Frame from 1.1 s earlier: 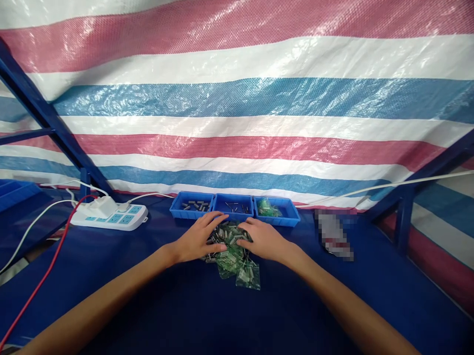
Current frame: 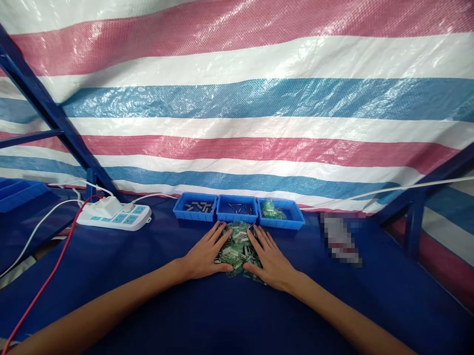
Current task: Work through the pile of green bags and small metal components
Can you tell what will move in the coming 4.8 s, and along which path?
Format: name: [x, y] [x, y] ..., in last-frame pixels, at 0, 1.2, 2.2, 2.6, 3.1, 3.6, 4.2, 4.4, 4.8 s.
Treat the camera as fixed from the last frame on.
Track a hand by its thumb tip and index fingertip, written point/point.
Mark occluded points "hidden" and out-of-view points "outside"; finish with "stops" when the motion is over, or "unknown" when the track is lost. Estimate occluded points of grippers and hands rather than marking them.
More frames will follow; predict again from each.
right hand: [245, 264]/[248, 230] [256, 229]/[256, 225] [241, 224]/[237, 223] [242, 224]/[238, 226] [241, 226]/[237, 228] stops

